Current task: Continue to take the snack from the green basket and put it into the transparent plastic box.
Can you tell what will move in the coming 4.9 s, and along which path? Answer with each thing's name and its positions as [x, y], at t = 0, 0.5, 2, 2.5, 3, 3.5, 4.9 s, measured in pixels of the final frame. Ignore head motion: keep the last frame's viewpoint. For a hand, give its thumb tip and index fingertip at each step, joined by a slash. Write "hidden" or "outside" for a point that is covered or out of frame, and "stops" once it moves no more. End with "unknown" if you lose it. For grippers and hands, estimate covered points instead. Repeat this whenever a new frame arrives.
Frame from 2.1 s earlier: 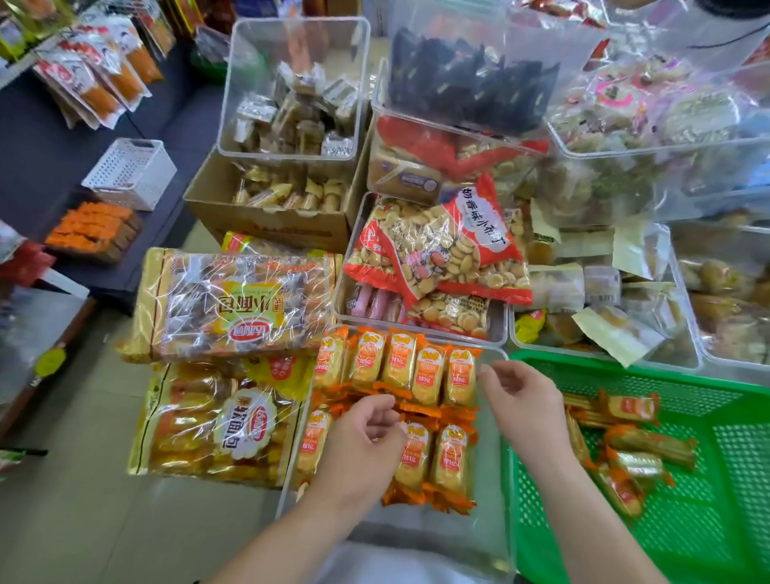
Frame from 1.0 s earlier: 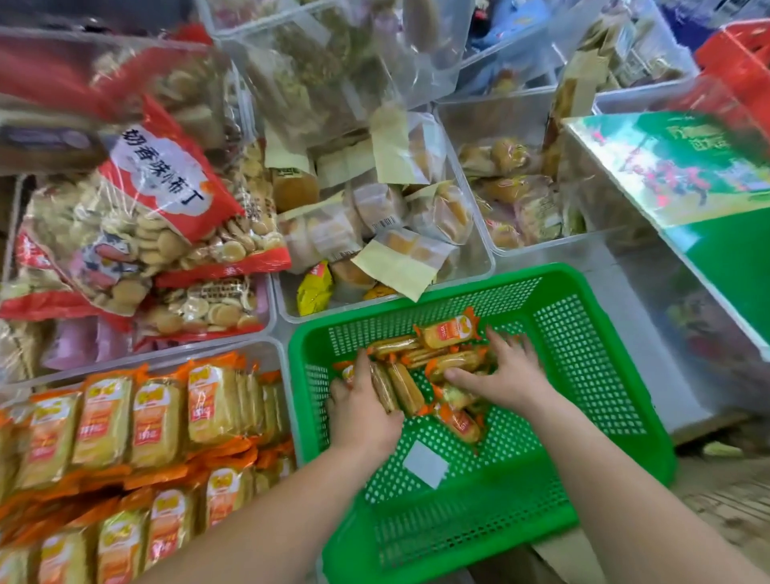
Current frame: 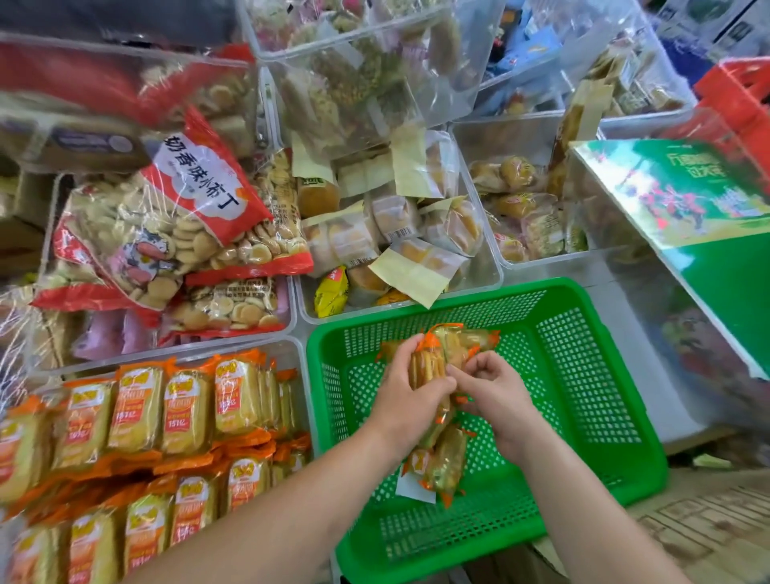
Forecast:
first bunch of orange-wrapped snack cakes: [433, 367] [413, 402] outside outside outside outside outside
left hand: [457, 380]/[427, 332] [439, 405]/[400, 337] outside outside outside outside outside
right hand: [441, 367]/[466, 372] [410, 439]/[428, 404] outside outside outside outside/[50, 500] outside

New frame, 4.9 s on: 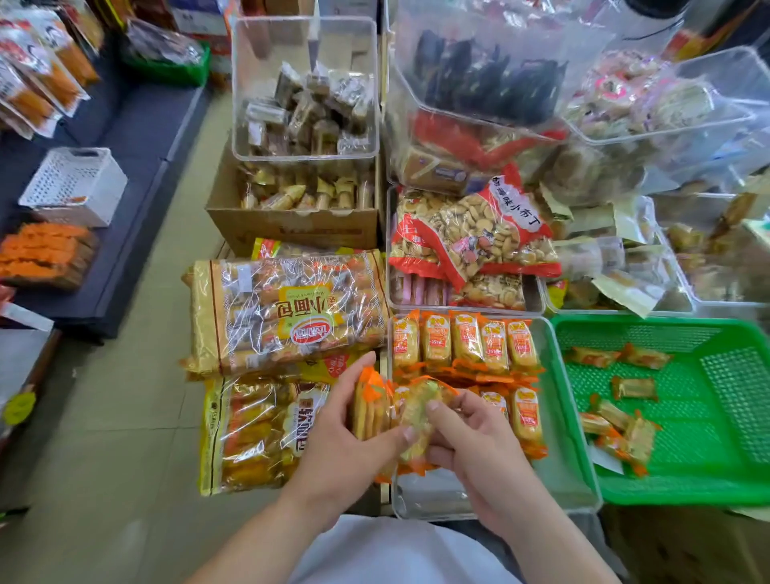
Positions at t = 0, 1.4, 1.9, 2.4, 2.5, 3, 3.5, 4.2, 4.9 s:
first bunch of orange-wrapped snack cakes: [378, 412] [360, 417] [381, 421] [357, 426] [358, 426] [418, 417] [431, 416] [441, 436] [497, 414]
orange-wrapped snack cake: [419, 415] [460, 406] [492, 415] [441, 422] [441, 418] stops
orange-wrapped snack cake: hidden hidden hidden hidden hidden [435, 426] [488, 417] [468, 411] [520, 422]
left hand: [417, 434]/[380, 354] [391, 427]/[361, 359] [412, 437]/[389, 365] [389, 443]/[361, 369] [389, 441]/[361, 366] [443, 433]/[422, 353] [464, 420]/[440, 357] [459, 429]/[454, 407] [513, 433]/[478, 362]
right hand: [426, 403]/[424, 411] [460, 404]/[469, 389] [481, 400]/[493, 376] [434, 390]/[459, 369] [435, 388]/[459, 369] [440, 415]/[432, 407] [490, 393]/[503, 397] [486, 390]/[493, 384] [554, 398]/[553, 406]

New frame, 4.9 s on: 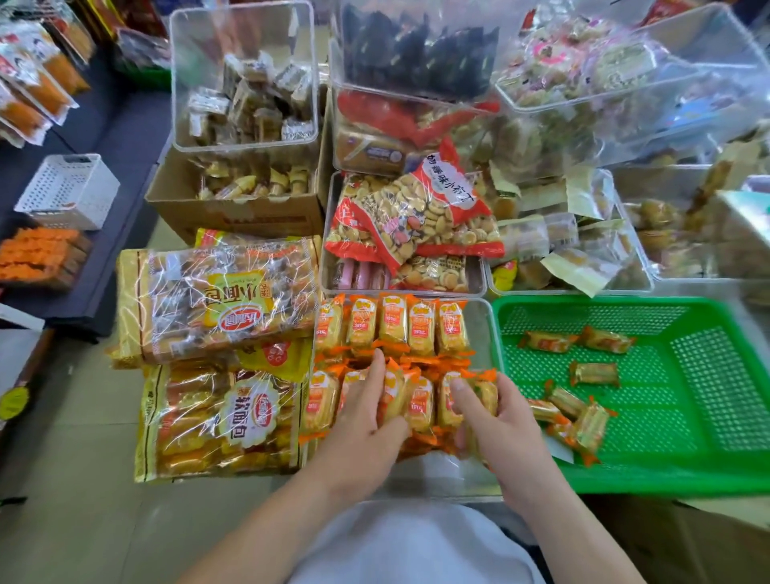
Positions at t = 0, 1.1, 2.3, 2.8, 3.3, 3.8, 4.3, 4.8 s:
second bunch of orange-wrapped snack cakes: [575, 415] [575, 415] [575, 415] [575, 415] [575, 415] [564, 403] [564, 409] [558, 415]
orange-wrapped snack cake: [481, 403] [488, 404] [459, 398] [446, 396] stops
left hand: [408, 414]/[381, 342] [449, 397]/[428, 364] [434, 395]/[430, 382] [423, 395]/[419, 389] [528, 401]/[522, 376] [562, 367]/[566, 332] [545, 408]/[561, 352] [541, 401]/[559, 356]
right hand: [454, 377]/[459, 387] [470, 390]/[488, 385] [466, 381]/[477, 370] [466, 385]/[480, 372] [534, 393]/[544, 392] [615, 358]/[623, 335] [590, 406]/[589, 350] [591, 443]/[579, 371]

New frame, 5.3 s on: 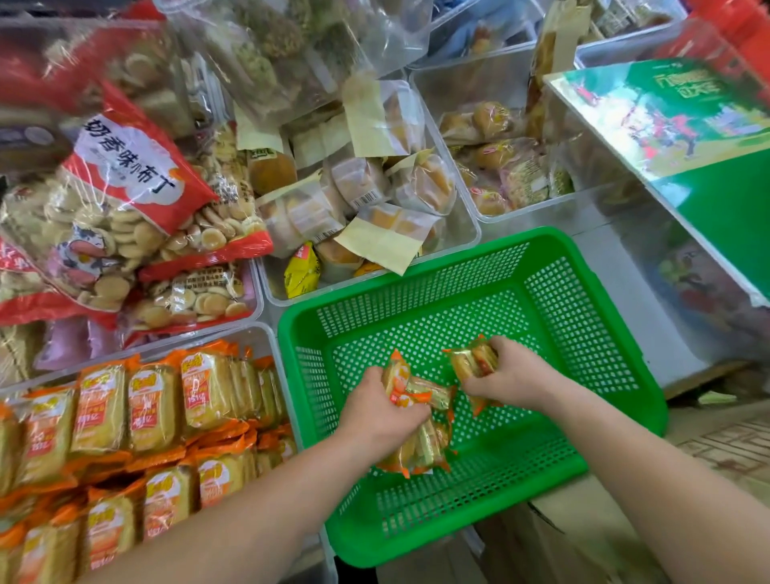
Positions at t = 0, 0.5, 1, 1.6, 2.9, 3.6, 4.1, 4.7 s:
second bunch of orange-wrapped snack cakes: [427, 403] [423, 403] [430, 383] [415, 321] outside outside outside outside
left hand: [426, 408]/[398, 391] [445, 417]/[401, 396] [445, 394]/[396, 338] [453, 348]/[389, 259] outside outside outside outside
right hand: [465, 390]/[482, 371] [436, 410]/[446, 383] [435, 382]/[443, 368] [431, 327]/[425, 291] outside outside outside/[9, 393] outside

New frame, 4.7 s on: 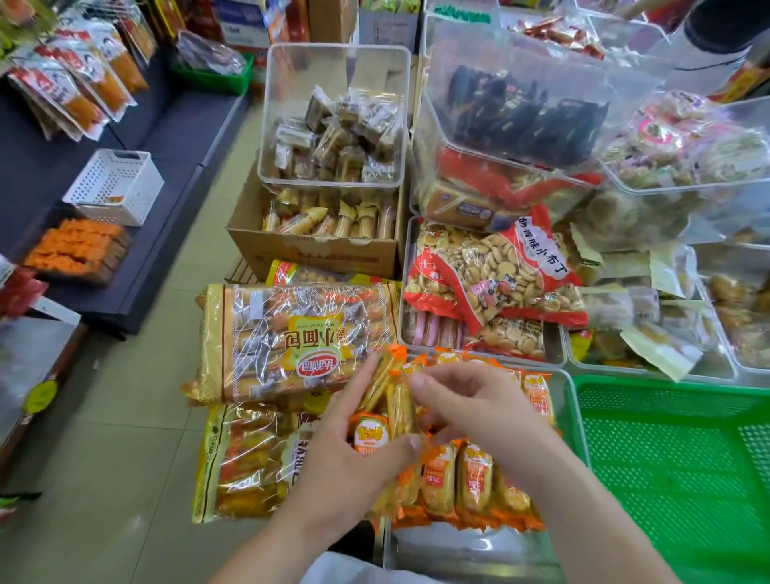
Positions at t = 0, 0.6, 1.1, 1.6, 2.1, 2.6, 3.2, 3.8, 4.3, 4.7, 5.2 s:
second bunch of orange-wrapped snack cakes: [383, 419] [422, 432] [433, 416] [408, 405] [397, 402] [412, 417] [463, 456] [485, 467] [458, 438] [451, 431] [487, 449]
orange-wrapped snack cake: [403, 407] [485, 413] [505, 395] [509, 388] [480, 384] [480, 384] [483, 384] stops
orange-wrapped snack cake: hidden hidden hidden hidden hidden hidden [486, 407] [536, 436] [532, 390] [512, 389] [524, 392]
left hand: [428, 432]/[377, 346] [466, 447]/[423, 358] [472, 428]/[437, 349] [448, 419]/[410, 341] [435, 412]/[401, 336] [454, 438]/[430, 360] [503, 489]/[481, 377] [532, 492]/[517, 417] [499, 452]/[485, 393] [489, 445]/[476, 387] [521, 465]/[515, 400]
right hand: [411, 379]/[414, 374] [511, 423]/[498, 377] [500, 409]/[518, 392] [499, 373]/[515, 381] [481, 367]/[495, 393] [488, 355]/[491, 360] [488, 397]/[499, 379] [539, 420]/[544, 392] [534, 379]/[544, 378] [520, 374]/[528, 375] [519, 418]/[509, 418]

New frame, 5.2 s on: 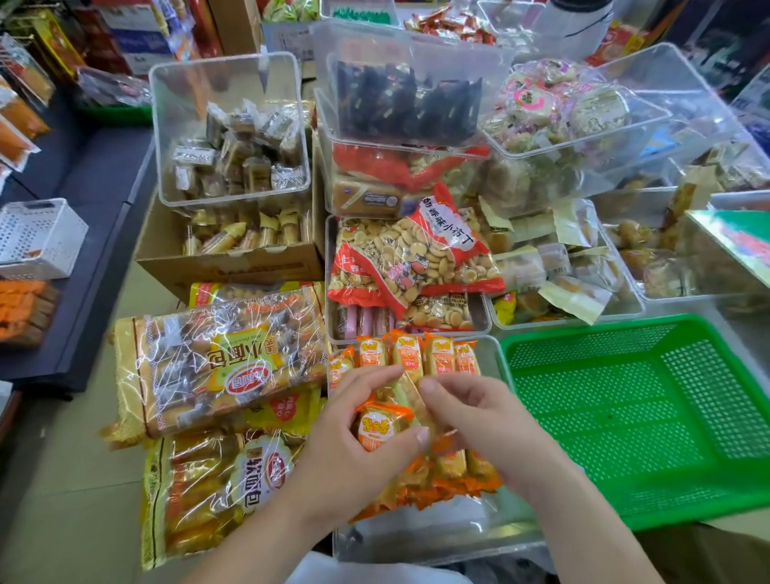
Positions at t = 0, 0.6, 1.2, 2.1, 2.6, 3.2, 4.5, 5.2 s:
second bunch of orange-wrapped snack cakes: [387, 421] [447, 451] [444, 441] [425, 415] [412, 415] [428, 434] [415, 500] [428, 478]
orange-wrapped snack cake: [411, 401] [472, 399] [513, 383] [476, 357] [465, 360] [471, 363] stops
left hand: [421, 429]/[408, 369] [484, 462]/[463, 374] [480, 434]/[455, 378] [462, 400]/[426, 347] [449, 400]/[412, 352] [438, 393]/[430, 404] [422, 484]/[384, 443] [440, 475]/[396, 426]
right hand: [420, 386]/[413, 388] [490, 397]/[478, 392] [507, 388]/[515, 375] [469, 342]/[481, 338] [470, 343]/[474, 344] [440, 479]/[433, 422] [451, 439]/[469, 454] [444, 510]/[450, 466]

